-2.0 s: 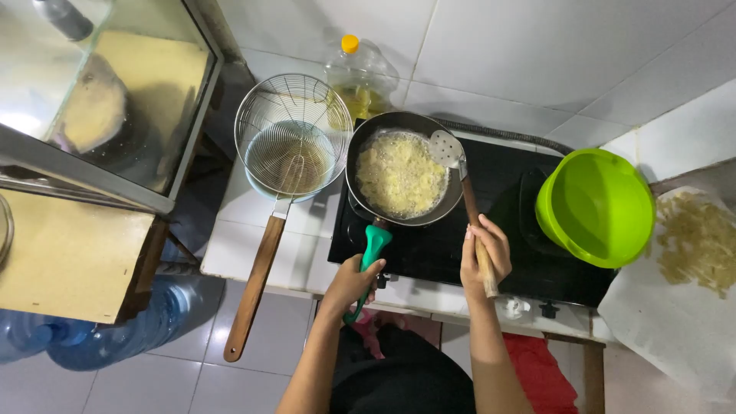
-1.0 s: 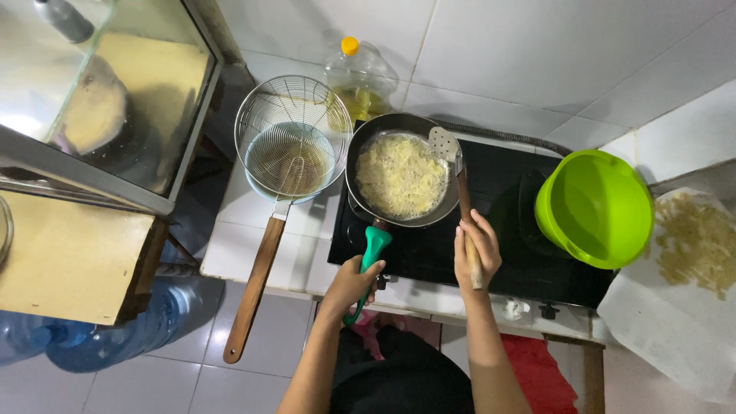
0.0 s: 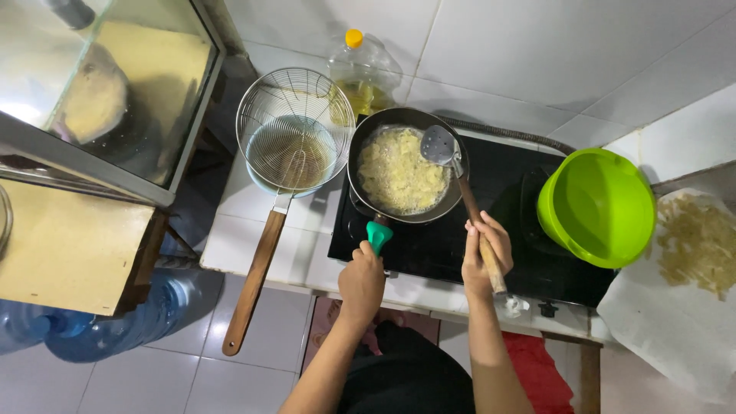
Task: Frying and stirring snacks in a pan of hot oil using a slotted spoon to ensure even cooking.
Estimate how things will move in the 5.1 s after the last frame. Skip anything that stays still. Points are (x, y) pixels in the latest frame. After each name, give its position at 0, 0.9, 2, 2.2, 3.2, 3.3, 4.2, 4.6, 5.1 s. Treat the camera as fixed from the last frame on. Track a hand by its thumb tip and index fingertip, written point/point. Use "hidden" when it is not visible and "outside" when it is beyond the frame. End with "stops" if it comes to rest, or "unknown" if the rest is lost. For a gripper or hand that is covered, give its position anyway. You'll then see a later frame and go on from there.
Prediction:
left hand: (380, 262)/(368, 259) (380, 263)/(364, 251) (376, 261)/(361, 243) stops
right hand: (473, 226)/(473, 225) (462, 214)/(462, 211) (493, 225)/(494, 221) (496, 224)/(498, 221) (490, 222)/(491, 220) (486, 223)/(489, 220) (480, 222)/(479, 220) (480, 222)/(479, 218) (464, 219)/(463, 215)

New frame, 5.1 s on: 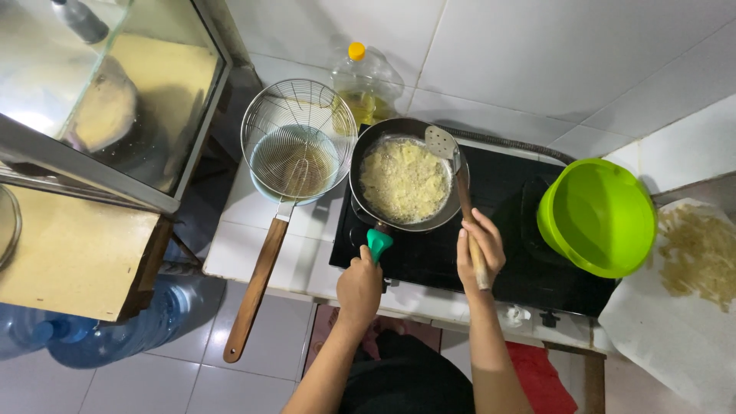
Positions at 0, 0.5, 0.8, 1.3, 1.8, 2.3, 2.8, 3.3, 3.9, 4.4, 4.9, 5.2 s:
slotted metal spoon with wooden handle: (465, 200) (457, 196) (463, 197) (461, 204) (458, 200) (472, 201) (469, 208) (473, 212) (467, 220) (453, 219) (459, 221) (473, 217)
right hand: (464, 228)/(462, 224) (466, 217)/(465, 213) (471, 223)/(471, 219) (468, 225)/(469, 222) (469, 225)/(468, 221) (474, 230)/(474, 226) (464, 233)/(463, 229) (484, 234)/(485, 232) (482, 238)/(480, 237) (462, 242)/(460, 241) (467, 240)/(465, 239) (498, 231)/(494, 228)

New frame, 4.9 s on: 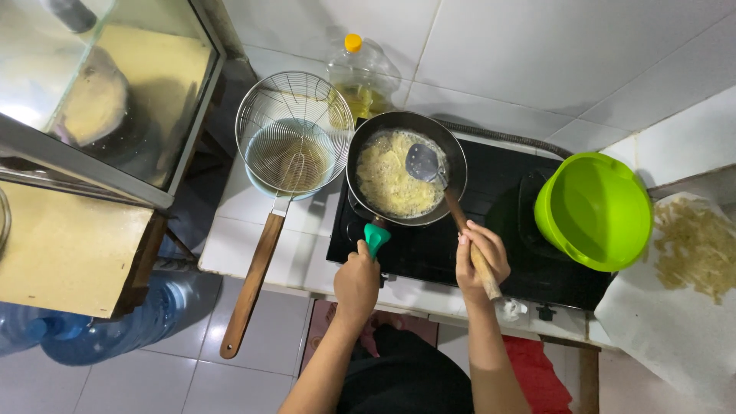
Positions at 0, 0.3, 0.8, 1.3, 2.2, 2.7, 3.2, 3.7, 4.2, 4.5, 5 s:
slotted metal spoon with wooden handle: (458, 214) (471, 210) (471, 206) (470, 203) (480, 204) (471, 216) (463, 216) (471, 220) (465, 216) (462, 214) (466, 209)
right hand: (465, 234)/(463, 233) (497, 224)/(493, 221) (514, 196)/(505, 206) (511, 186)/(504, 198) (500, 191)/(498, 195) (484, 211)/(485, 211) (473, 222)/(474, 215) (486, 227)/(486, 222) (476, 229)/(478, 227) (468, 233)/(468, 231) (474, 233)/(472, 229)

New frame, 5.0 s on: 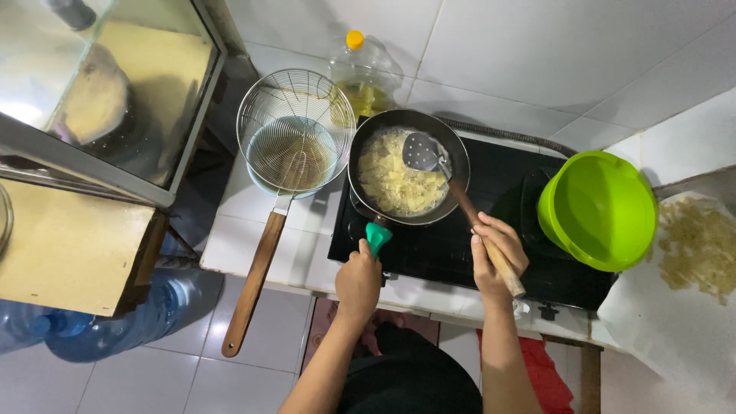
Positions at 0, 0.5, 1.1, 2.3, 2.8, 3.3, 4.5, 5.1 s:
slotted metal spoon with wooden handle: (468, 207) (464, 206) (471, 201) (472, 204) (481, 204) (480, 205) (467, 191) (468, 192)
right hand: (476, 232)/(474, 228) (470, 232)/(468, 229) (476, 233)/(475, 229) (478, 234)/(476, 231) (485, 234)/(484, 231) (484, 233)/(484, 231) (462, 219)/(460, 217) (476, 219)/(474, 217)

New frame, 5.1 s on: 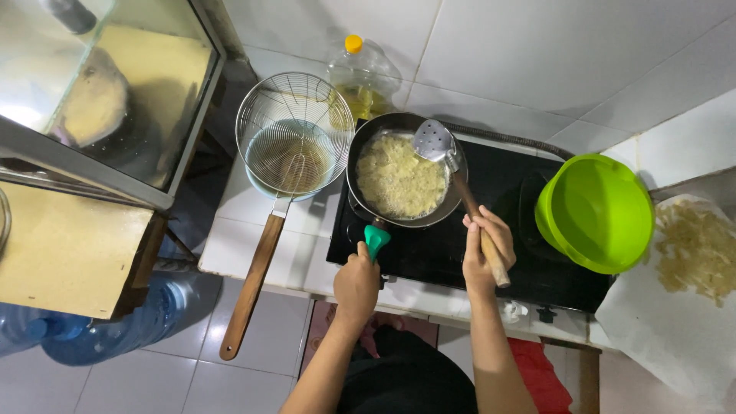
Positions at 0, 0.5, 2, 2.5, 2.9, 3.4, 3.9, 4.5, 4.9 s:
right hand: (474, 223)/(472, 221) (465, 219)/(465, 218) (454, 217)/(452, 215) (477, 227)/(476, 228) (470, 233)/(469, 229) (478, 235)/(476, 232) (459, 223)/(457, 221) (477, 228)/(476, 225) (477, 230)/(477, 227)

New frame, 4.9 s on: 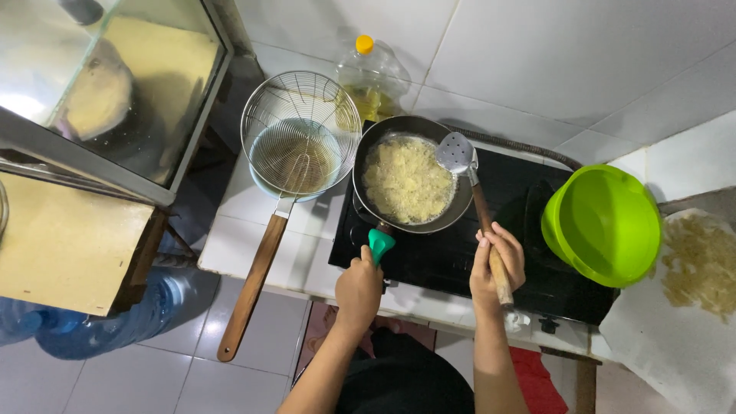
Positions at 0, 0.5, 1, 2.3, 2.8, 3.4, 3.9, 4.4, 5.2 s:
slotted metal spoon with wooden handle: (482, 209) (478, 206) (478, 224) (476, 208) (464, 206) (481, 207) (481, 208) (481, 204) (482, 223)
right hand: (487, 238)/(486, 235) (475, 234)/(475, 230) (497, 226)/(492, 224) (481, 233)/(479, 231) (473, 231)/(469, 228) (484, 233)/(480, 230) (483, 229)/(481, 228) (478, 228)/(477, 226) (504, 218)/(497, 220)

